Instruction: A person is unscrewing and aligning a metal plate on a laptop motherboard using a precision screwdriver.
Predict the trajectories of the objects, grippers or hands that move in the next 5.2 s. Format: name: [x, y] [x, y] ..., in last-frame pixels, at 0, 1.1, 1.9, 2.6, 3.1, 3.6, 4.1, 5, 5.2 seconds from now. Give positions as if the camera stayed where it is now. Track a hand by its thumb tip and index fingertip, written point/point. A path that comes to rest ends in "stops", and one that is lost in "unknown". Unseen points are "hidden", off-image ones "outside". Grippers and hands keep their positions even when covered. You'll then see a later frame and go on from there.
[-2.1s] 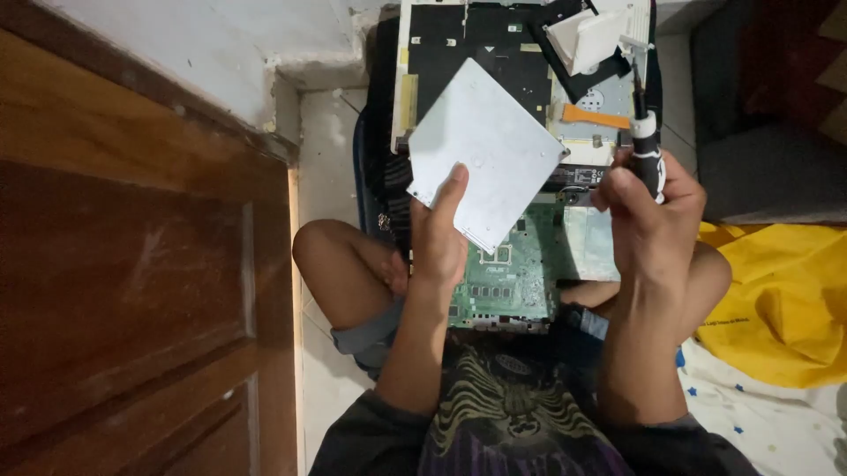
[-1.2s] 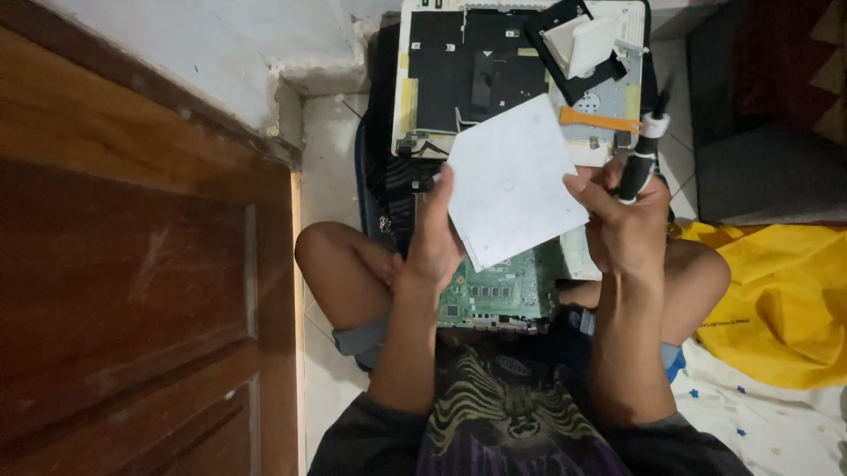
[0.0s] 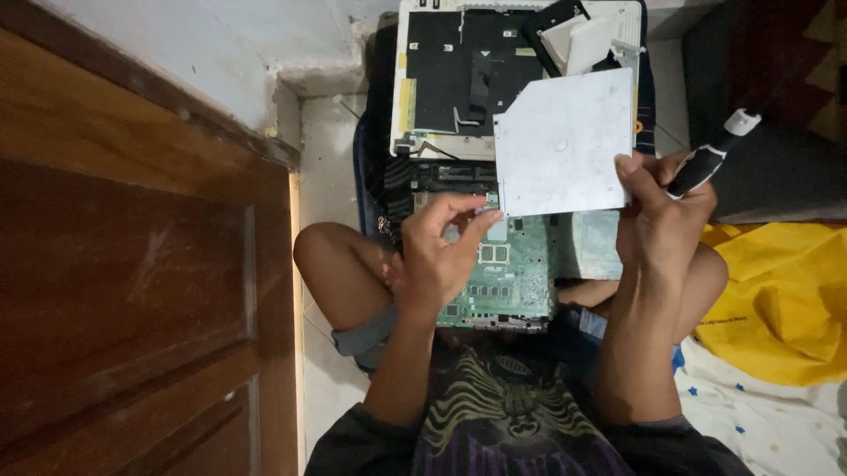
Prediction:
silver metal plate (optical drive): [565, 144] [572, 146] [572, 148] [569, 151] [569, 154] [550, 173] stops
black and white screwdriver: [715, 151] [737, 155] [741, 156] [742, 152] [741, 151] [709, 147] stops
left hand: [498, 218]/[486, 203] [506, 230]/[500, 220] [505, 234]/[509, 214] [505, 239]/[511, 221] [503, 245]/[492, 195] [504, 242]/[507, 193] [509, 254]/[511, 192] stops
right hand: [629, 164]/[664, 180] [636, 170]/[678, 189] [638, 172]/[681, 191] [640, 172]/[681, 189] [639, 172]/[680, 189] [620, 180]/[660, 189] stops

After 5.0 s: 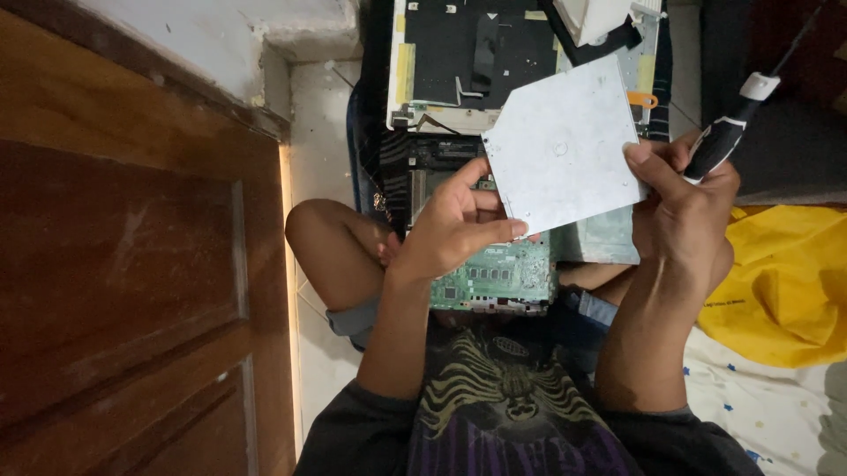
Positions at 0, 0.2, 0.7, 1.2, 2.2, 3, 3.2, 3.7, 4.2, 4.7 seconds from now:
black and white screwdriver: [738, 114] [736, 113] [737, 111] [737, 110] [743, 114] [768, 162] [714, 182] [673, 223] [678, 214] [658, 220]
right hand: [638, 154]/[679, 165] [637, 150]/[679, 163] [638, 151]/[677, 161] [634, 151]/[677, 166] [639, 152]/[680, 165] [803, 186]/[713, 196] [733, 205]/[706, 186] [672, 242]/[703, 204] [677, 225]/[696, 190] [634, 229]/[673, 195]

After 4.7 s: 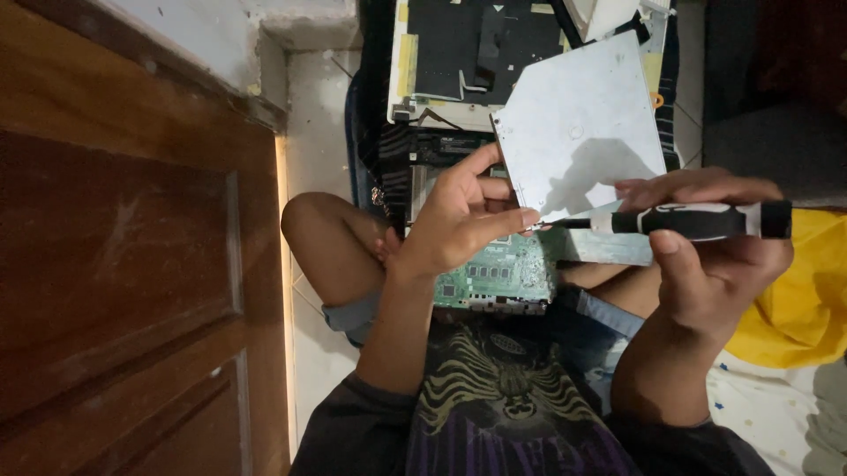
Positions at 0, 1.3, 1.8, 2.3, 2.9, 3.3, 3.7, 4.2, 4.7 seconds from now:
silver metal plate (optical drive): [578, 131] [576, 130] [573, 128] [572, 127] [567, 125] [567, 121] [567, 121] [565, 115] [566, 87]
black and white screwdriver: [675, 221] [658, 224] [650, 226] [628, 217] [618, 215] [624, 220] [631, 217] [638, 210] [618, 166]
left hand: [527, 224]/[530, 154] [531, 223]/[532, 154] [531, 222]/[531, 153] [530, 221]/[533, 157] [532, 217]/[530, 158] [530, 213]/[527, 152] [529, 210]/[527, 150] [530, 206]/[525, 140] [534, 183]/[524, 121]
right hand: [649, 229]/[692, 196] [632, 233]/[681, 199] [614, 237]/[668, 204] [595, 241]/[696, 179] [639, 231]/[673, 189] [625, 230]/[683, 180] [641, 236]/[695, 181] [631, 224]/[689, 169] [618, 166]/[657, 115]

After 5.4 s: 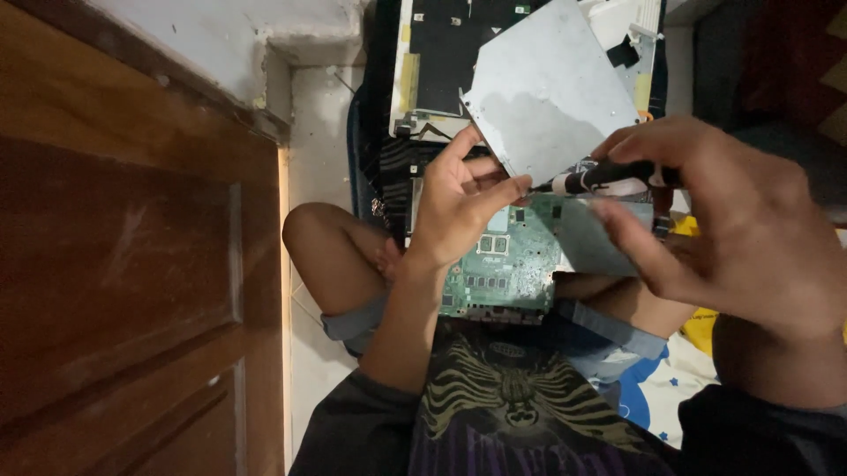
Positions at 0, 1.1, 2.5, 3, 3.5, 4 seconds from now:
black and white screwdriver: [598, 175] [606, 174] [581, 189] [594, 182] stops
right hand: [611, 210]/[632, 145] [600, 168]/[630, 125] [604, 205]/[593, 159] [577, 192]/[606, 123] [578, 195]/[617, 156] [576, 220]/[615, 174]

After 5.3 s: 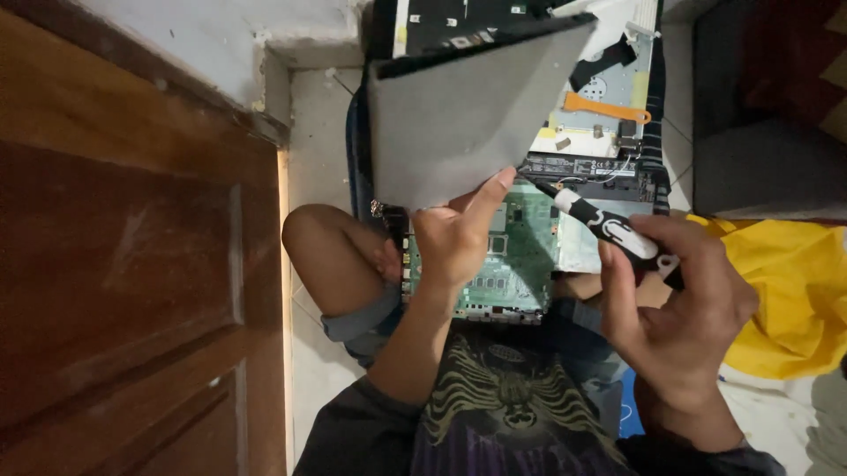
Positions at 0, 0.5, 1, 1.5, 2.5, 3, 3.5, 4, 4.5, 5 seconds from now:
silver metal plate (optical drive): [466, 116] [434, 98] [441, 113] [459, 118] [478, 127] stops
black and white screwdriver: [609, 229] [600, 222] [594, 198] [612, 207] [611, 216] [612, 223] [616, 228] [626, 248] [622, 249] [622, 255]
left hand: [505, 181]/[497, 166] [506, 171]/[493, 146] [488, 165]/[489, 163] [486, 180]/[481, 174] [480, 189]/[480, 204] [529, 214]/[531, 182] [519, 213]/[523, 187] [520, 212]/[522, 188] [521, 214]/[524, 189] [516, 219]/[529, 192]
right hand: [609, 243]/[647, 223] [605, 235]/[643, 221] [608, 206]/[630, 195] [627, 216]/[642, 204] [632, 222]/[639, 211] [642, 229]/[648, 214] [646, 239]/[653, 222] [643, 257]/[670, 245] [641, 259]/[667, 247] [635, 266]/[665, 255]

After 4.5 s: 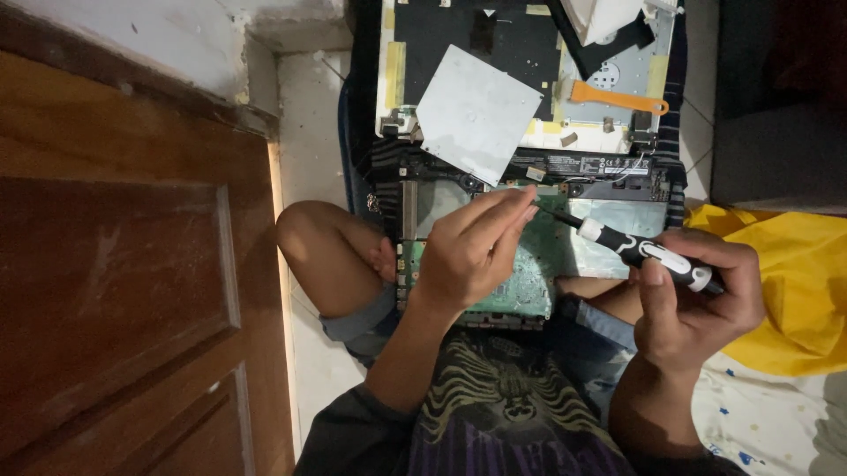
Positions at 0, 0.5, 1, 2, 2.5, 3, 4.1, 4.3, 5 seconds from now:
black and white screwdriver: [634, 249] [633, 256] [628, 260] [585, 221] [606, 229] [625, 242] [645, 277] [652, 274] [649, 258]
small metal bracket: [533, 202] hidden hidden [506, 181] [515, 186] [526, 197] [537, 225] [534, 225] [541, 240]
left hand: [526, 212]/[530, 187] [521, 217]/[535, 191] [523, 209]/[517, 191] [504, 191]/[504, 174] [508, 191]/[512, 175] [516, 210]/[519, 199] [527, 233]/[531, 212] [525, 232]/[529, 215] [534, 248]/[546, 232]
right hand: [654, 260]/[682, 248] [647, 268]/[680, 257] [635, 272]/[678, 262] [566, 213]/[575, 201] [588, 215]/[594, 204] [604, 235]/[611, 217] [625, 277]/[631, 253] [639, 276]/[642, 248] [647, 256]/[633, 238]

